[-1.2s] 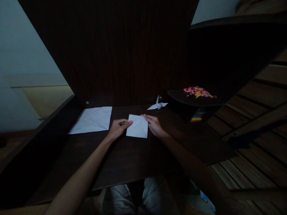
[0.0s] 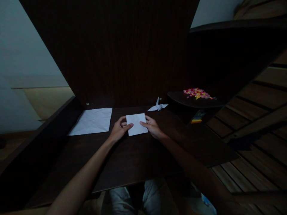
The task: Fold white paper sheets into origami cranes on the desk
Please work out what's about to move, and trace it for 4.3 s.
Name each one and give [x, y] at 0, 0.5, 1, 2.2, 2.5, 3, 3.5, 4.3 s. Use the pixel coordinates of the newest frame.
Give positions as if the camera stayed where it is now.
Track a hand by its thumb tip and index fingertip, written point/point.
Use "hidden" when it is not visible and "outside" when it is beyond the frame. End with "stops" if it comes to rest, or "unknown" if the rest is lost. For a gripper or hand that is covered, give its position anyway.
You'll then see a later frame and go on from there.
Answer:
left hand: [134, 125]/[130, 118] [132, 123]/[123, 111] [130, 123]/[129, 115] [134, 128]/[135, 124] [135, 130]/[136, 125] [134, 128]/[135, 123] [134, 128]/[135, 122] [132, 125]/[131, 117]
right hand: [140, 123]/[139, 118] [140, 122]/[140, 116] [141, 122]/[139, 117] [140, 123]/[140, 120] [143, 119]/[140, 118] [145, 118]/[142, 115] [145, 119]/[142, 116] [144, 123]/[138, 118]

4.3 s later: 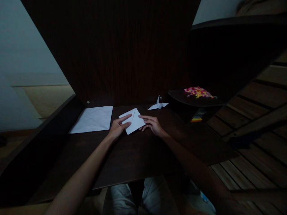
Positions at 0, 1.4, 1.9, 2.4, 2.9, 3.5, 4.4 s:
white folded origami paper square: [132, 121] [135, 123] [137, 126] [135, 127] [133, 126] [133, 127] [127, 125]
left hand: [132, 123]/[131, 116] [137, 126]/[136, 119] [138, 129]/[136, 118] [135, 128]/[135, 119] [131, 126]/[132, 122] [135, 128]/[137, 127] [135, 128]/[140, 126]
right hand: [144, 122]/[138, 116] [137, 125]/[137, 120] [143, 117]/[142, 120] [142, 122]/[140, 117] [138, 126]/[137, 123] [139, 126]/[137, 126] [139, 126]/[137, 127]

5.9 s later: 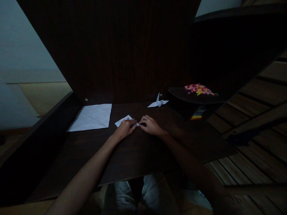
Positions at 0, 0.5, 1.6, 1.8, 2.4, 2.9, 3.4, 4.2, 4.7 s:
white folded origami paper square: [126, 121] [126, 122] [125, 122] [125, 122] [135, 120] stops
left hand: [137, 126]/[139, 125] [137, 125]/[138, 125] [137, 127]/[138, 126] [135, 128]/[139, 127] [133, 124]/[134, 120] [134, 126]/[135, 121] [135, 127]/[136, 121] [135, 129]/[136, 120] [135, 129]/[134, 116]
right hand: [140, 125]/[138, 125] [140, 125]/[138, 125] [139, 126]/[139, 126] [139, 126]/[139, 127] [137, 129]/[137, 130] [137, 126]/[135, 122] [136, 127]/[134, 121] stops

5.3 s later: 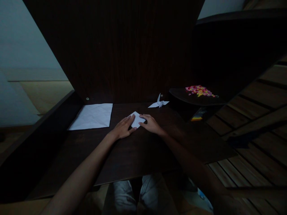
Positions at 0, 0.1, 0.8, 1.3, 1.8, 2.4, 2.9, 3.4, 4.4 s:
left hand: [137, 129]/[136, 117] [136, 129]/[138, 119] [140, 132]/[139, 120] [136, 127]/[139, 118] [131, 123]/[136, 116] [131, 114]/[129, 112] [126, 111]/[124, 112] [133, 117]/[128, 113] [131, 122]/[134, 117]
right hand: [140, 124]/[138, 117] [141, 122]/[140, 116] [143, 119]/[140, 116] [145, 121]/[140, 115] [144, 120]/[140, 112] [143, 116]/[143, 113] [142, 116]/[143, 114] [141, 117]/[142, 114] [139, 120]/[141, 116]

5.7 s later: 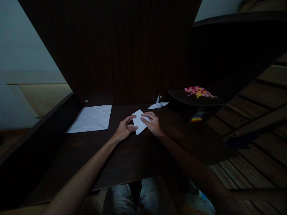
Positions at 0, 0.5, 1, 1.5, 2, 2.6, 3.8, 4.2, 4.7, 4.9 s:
white folded origami paper square: [139, 122] [140, 121] [138, 117] [136, 117] [136, 119] [138, 119] [138, 122] [138, 126] stops
left hand: [138, 128]/[137, 117] [140, 134]/[137, 115] [140, 132]/[134, 112] [136, 124]/[131, 112] [137, 126]/[134, 117] [140, 129]/[137, 118] [136, 121]/[132, 113] [136, 123]/[136, 117] stops
right hand: [141, 118]/[141, 116] [139, 120]/[141, 115] [145, 115]/[145, 112] [146, 118]/[143, 114] [143, 117]/[142, 115] [141, 117]/[145, 111] [141, 119]/[141, 116] [139, 121]/[137, 117] [139, 121]/[139, 120] [138, 122]/[139, 119]

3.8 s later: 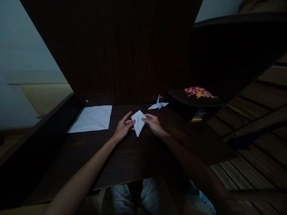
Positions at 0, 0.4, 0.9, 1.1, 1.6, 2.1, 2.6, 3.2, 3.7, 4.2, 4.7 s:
white folded origami paper square: [139, 122] [138, 126] [138, 127] [138, 128] [139, 128] [139, 129] [139, 126] [137, 126] [136, 127] [138, 130] [136, 129]
left hand: [137, 121]/[133, 113] [136, 123]/[136, 117] [136, 124]/[135, 119] [137, 124]/[135, 117] [135, 122]/[136, 122] [136, 123]/[136, 123] [136, 122]/[135, 119] [135, 120]/[134, 117] [135, 121]/[134, 120] [137, 123]/[137, 125] [134, 120]/[134, 119]
right hand: [141, 119]/[141, 117] [140, 122]/[137, 118] [140, 121]/[140, 120] [139, 123]/[139, 119] [140, 120]/[139, 118] [139, 122]/[138, 119] [139, 120]/[139, 117] [139, 122]/[138, 117] [139, 121]/[138, 119] [139, 122]/[139, 122] [139, 120]/[139, 119]

